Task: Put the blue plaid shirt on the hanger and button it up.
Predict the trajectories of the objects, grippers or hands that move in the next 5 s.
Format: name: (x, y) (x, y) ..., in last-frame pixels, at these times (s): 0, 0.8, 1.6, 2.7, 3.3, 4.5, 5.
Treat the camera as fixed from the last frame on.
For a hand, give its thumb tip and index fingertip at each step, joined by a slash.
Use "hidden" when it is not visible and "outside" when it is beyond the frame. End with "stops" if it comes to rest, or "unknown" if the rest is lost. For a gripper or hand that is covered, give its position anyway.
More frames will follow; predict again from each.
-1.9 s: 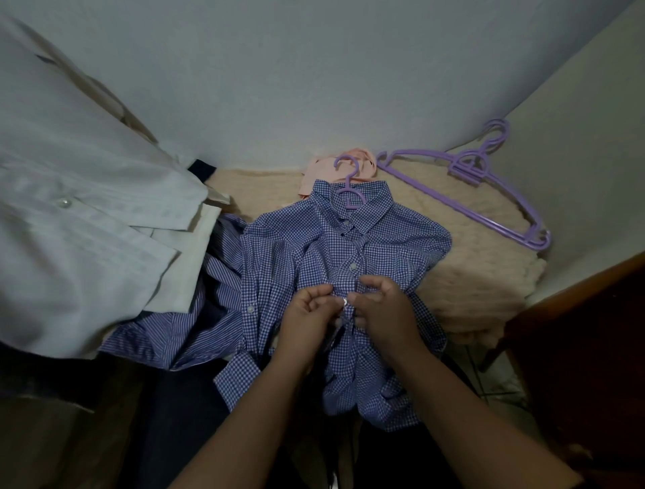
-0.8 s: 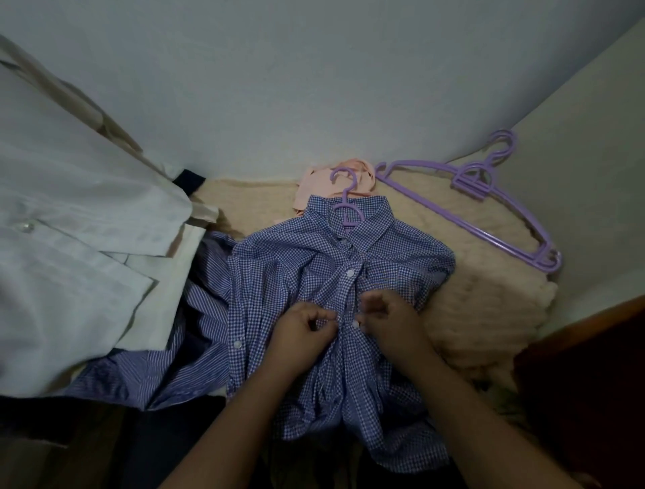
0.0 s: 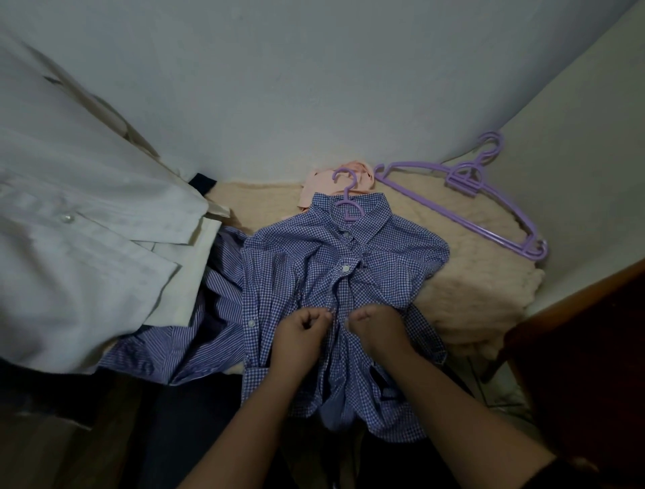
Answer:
left hand: (329, 311)/(332, 314) (342, 326)/(341, 310) (346, 319)/(340, 320) (348, 319)/(346, 319) (335, 325)/(332, 342) (343, 330)/(341, 330) (348, 338)/(342, 335)
right hand: (347, 321)/(345, 329) (346, 311)/(343, 319) (344, 306)/(348, 298) (367, 282)/(360, 264) (354, 326)/(355, 335) (352, 324)/(342, 317) (348, 318)/(348, 310)

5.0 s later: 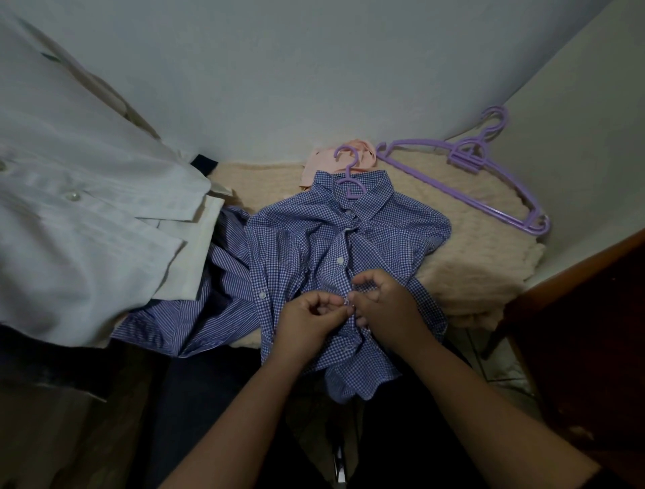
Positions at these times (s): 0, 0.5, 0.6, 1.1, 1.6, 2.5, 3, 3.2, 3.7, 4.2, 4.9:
blue plaid shirt: (343, 272) (343, 272) (344, 272) (345, 271) (345, 270) (343, 257) (341, 269) (340, 270) (341, 275) stops
left hand: (351, 310)/(345, 306) (349, 315)/(342, 301) (349, 313)/(342, 299) (338, 304)/(344, 293) (342, 287)/(348, 290) (345, 285)/(340, 276) (334, 304)/(333, 319) (340, 314)/(336, 324) (335, 307)/(338, 300) (335, 312)/(341, 307) (337, 319)/(328, 314)
right hand: (351, 290)/(351, 282) (349, 292)/(360, 289) (345, 293)/(357, 288) (348, 291)/(365, 288) (346, 285)/(363, 283) (351, 267)/(350, 259) (350, 324)/(355, 326) (346, 321)/(347, 329) (345, 301)/(353, 300) (343, 305)/(350, 304) (336, 309)/(338, 302)

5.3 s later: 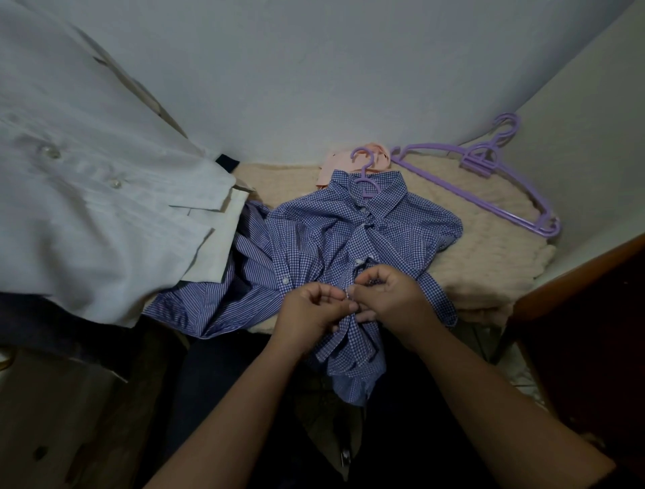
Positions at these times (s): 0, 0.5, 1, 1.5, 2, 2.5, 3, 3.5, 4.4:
blue plaid shirt: (357, 263) (359, 260) (364, 254) (364, 252) (364, 254) (367, 249) (365, 253) (363, 254) (372, 229)
purple plastic hanger: (364, 187) (364, 187) (364, 187) (366, 184) (366, 189) (370, 183) (368, 187) (366, 192) (367, 154)
left hand: (354, 307)/(343, 301) (351, 288)/(349, 299) (357, 236)/(356, 240) (352, 159)/(341, 171) (341, 193)/(349, 180) (332, 197)/(348, 175) (349, 183)/(340, 179) (345, 175)/(334, 166) (370, 170)/(362, 131)
right hand: (349, 288)/(355, 284) (354, 285)/(368, 278) (373, 251)/(374, 252) (390, 180)/(395, 178) (394, 189)/(395, 176) (410, 189)/(400, 168) (409, 185)/(403, 184) (398, 167)/(397, 171) (414, 132)/(409, 138)

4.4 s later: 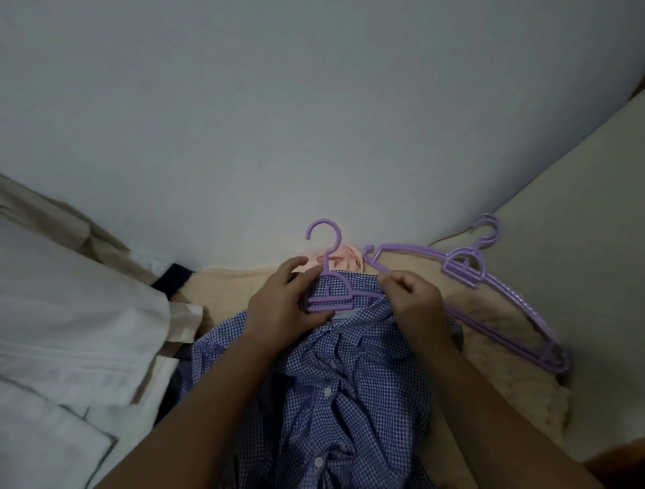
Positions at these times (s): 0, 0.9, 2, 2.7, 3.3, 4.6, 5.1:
blue plaid shirt: (338, 408) (181, 232) (97, 53) (130, 27) outside outside (57, 343)

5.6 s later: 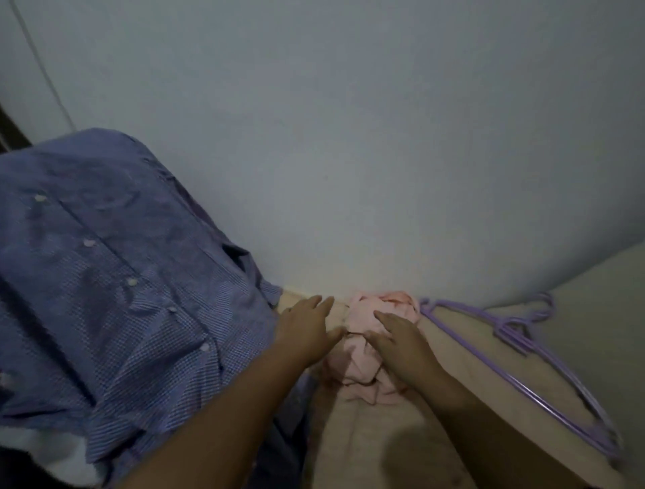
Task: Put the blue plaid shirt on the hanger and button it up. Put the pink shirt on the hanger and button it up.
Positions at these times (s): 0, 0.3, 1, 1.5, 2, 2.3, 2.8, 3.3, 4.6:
pink shirt: (365, 345) (365, 345) (407, 329) (396, 343) (429, 374) (420, 382) (395, 394) (420, 429) hidden
left hand: (346, 322)/(331, 288) (382, 332)/(370, 299) (385, 345)/(371, 345) (357, 387)/(346, 328) (364, 339)/(352, 324) (342, 358)/(339, 329) (296, 314)/(287, 296) (325, 280)/(331, 240) (421, 231)/(404, 232)
right hand: (364, 330)/(371, 308) (402, 341)/(408, 328) (420, 333)/(422, 356) (405, 358)/(415, 335) (471, 338)/(485, 333) (429, 403)/(436, 365) (468, 369)/(487, 349) (373, 326)/(379, 326) (529, 181)/(532, 164)

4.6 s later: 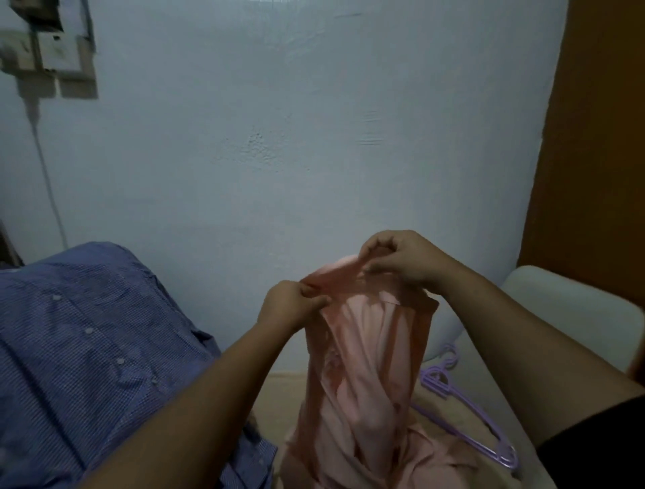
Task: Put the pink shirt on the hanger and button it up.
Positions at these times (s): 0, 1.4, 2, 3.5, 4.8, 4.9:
pink shirt: (368, 388) (414, 306) (424, 310) (344, 439) (361, 473) (361, 473)
left hand: (330, 296)/(323, 299) (283, 205)/(305, 151) (274, 194)/(294, 172) (303, 393)/(293, 357) (358, 442)/(342, 418) (358, 442)/(342, 418)
right hand: (363, 268)/(358, 262) (498, 197)/(477, 160) (518, 190)/(498, 181) (383, 385)/(388, 360) (441, 431)/(468, 425) (442, 441)/(467, 424)

